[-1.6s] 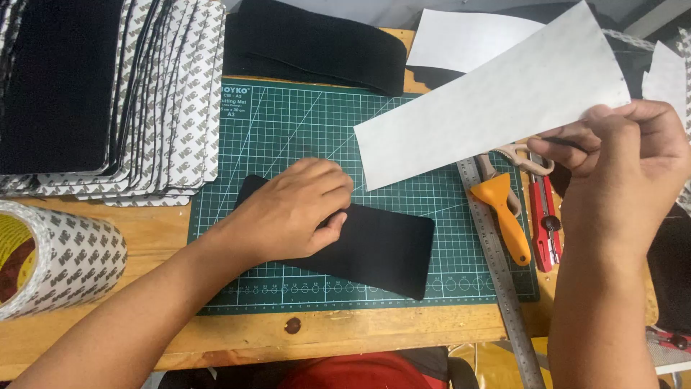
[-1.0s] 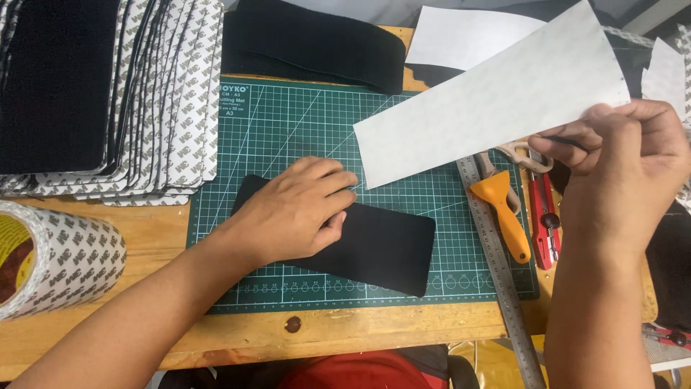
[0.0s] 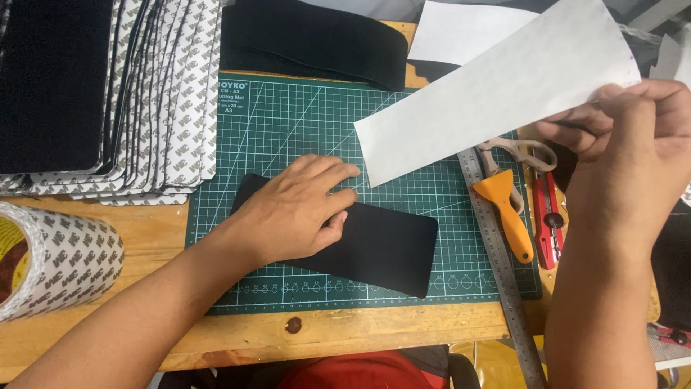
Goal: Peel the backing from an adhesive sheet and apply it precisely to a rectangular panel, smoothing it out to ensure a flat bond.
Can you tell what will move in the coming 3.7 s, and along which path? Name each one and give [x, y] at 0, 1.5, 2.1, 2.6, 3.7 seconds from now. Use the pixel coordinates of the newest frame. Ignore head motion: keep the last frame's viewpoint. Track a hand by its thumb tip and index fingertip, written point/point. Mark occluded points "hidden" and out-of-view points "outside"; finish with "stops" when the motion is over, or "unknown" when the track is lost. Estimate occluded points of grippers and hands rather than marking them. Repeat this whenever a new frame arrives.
white 3M adhesive sheet: [500, 95] [530, 58] [529, 51] [567, 52] [547, 33]
left hand: [343, 214]/[345, 205] [346, 210]/[358, 189] [490, 68]/[479, 75] [604, 46]/[553, 69] [494, 94]/[454, 99]
right hand: [617, 99]/[631, 92] [663, 71]/[644, 98] [590, 91]/[603, 104] [495, 115]/[553, 118] [451, 138]/[469, 120]

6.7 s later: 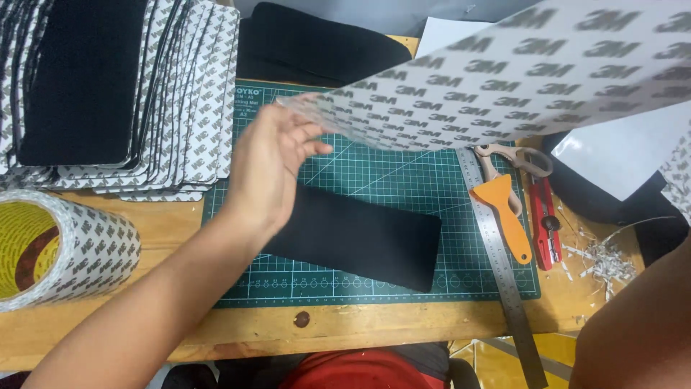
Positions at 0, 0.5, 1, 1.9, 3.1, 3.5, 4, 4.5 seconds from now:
white 3M adhesive sheet: [486, 86] [484, 69] [483, 82] [364, 158] [344, 213] [341, 209] [336, 209] [332, 208]
black rectangular panel: [343, 234] [343, 234] [343, 234] [343, 234] [342, 258] [344, 251] [336, 253] [336, 253]
left hand: [286, 113]/[320, 104] [338, 124]/[335, 115] [321, 131]/[321, 126] [224, 158]/[215, 143] [231, 216]/[231, 214] [226, 230]/[225, 225] [224, 224]/[223, 218] [230, 221]/[225, 217]

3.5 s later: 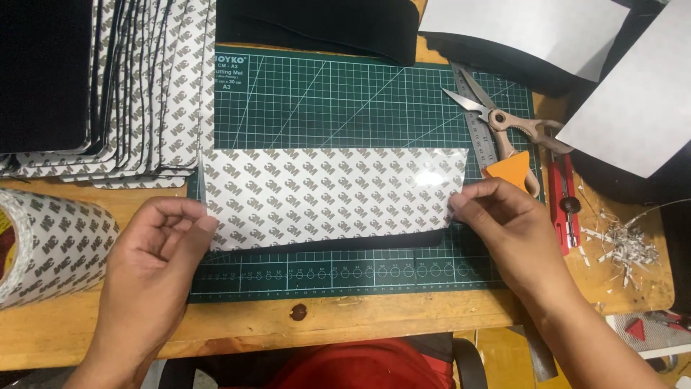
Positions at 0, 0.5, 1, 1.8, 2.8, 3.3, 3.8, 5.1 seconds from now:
left hand: [208, 222]/[207, 216] [205, 216]/[204, 208] [211, 212]/[206, 207] [212, 215]/[206, 208] [223, 218]/[223, 217] [222, 225]/[221, 229] [225, 223]/[224, 224] [225, 226]/[218, 221]
right hand: [455, 202]/[457, 200] [455, 208]/[453, 206] [444, 213]/[450, 208] [441, 221]/[452, 187] [447, 219]/[462, 181] [449, 217]/[469, 171] [446, 219]/[461, 173] [441, 221]/[454, 170]

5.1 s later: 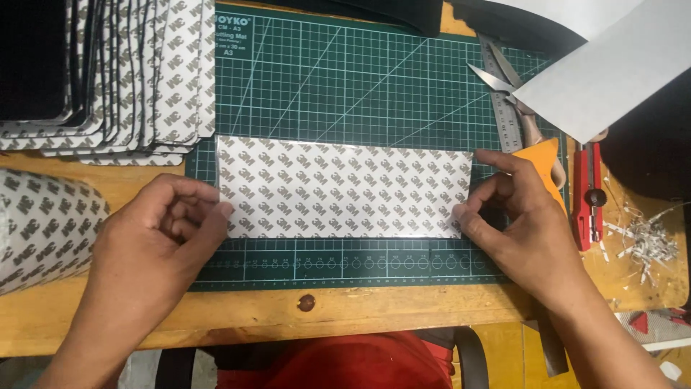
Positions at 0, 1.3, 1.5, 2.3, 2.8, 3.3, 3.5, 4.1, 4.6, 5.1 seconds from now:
left hand: [227, 212]/[220, 205] [231, 211]/[230, 209] [232, 212]/[230, 212] [228, 215]/[219, 224] [231, 216]/[225, 218] [233, 217]/[228, 223] [231, 216]/[224, 222] [231, 216]/[223, 229] [236, 217]/[230, 221] [236, 218]/[234, 218]
right hand: [459, 212]/[477, 157] [459, 214]/[481, 152] [460, 212]/[481, 152] [469, 209]/[488, 148] [468, 212]/[491, 148] [465, 211]/[490, 146] [463, 211]/[488, 149] [463, 212]/[489, 147] [463, 215]/[487, 148] [462, 212]/[482, 150]

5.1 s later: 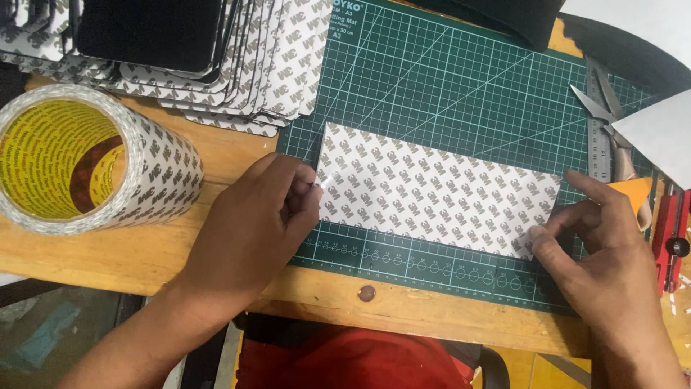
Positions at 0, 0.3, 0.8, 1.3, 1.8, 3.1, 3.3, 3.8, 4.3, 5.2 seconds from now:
right hand: [535, 234]/[571, 175] [535, 236]/[573, 173] [535, 234]/[571, 174] [536, 234]/[574, 171] [534, 236]/[574, 174] [545, 238]/[586, 180] [539, 237]/[574, 181] [543, 236]/[580, 181] [540, 239]/[574, 186] [536, 238]/[574, 184]

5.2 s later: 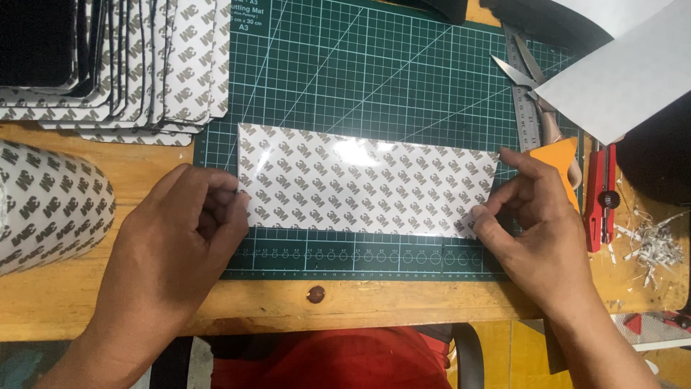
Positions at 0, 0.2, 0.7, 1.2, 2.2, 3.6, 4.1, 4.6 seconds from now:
right hand: [475, 212]/[502, 155] [476, 213]/[503, 154] [475, 211]/[505, 153] [472, 212]/[507, 153] [469, 213]/[503, 152] [468, 214]/[462, 192] [463, 218]/[461, 193] [464, 208]/[459, 200]

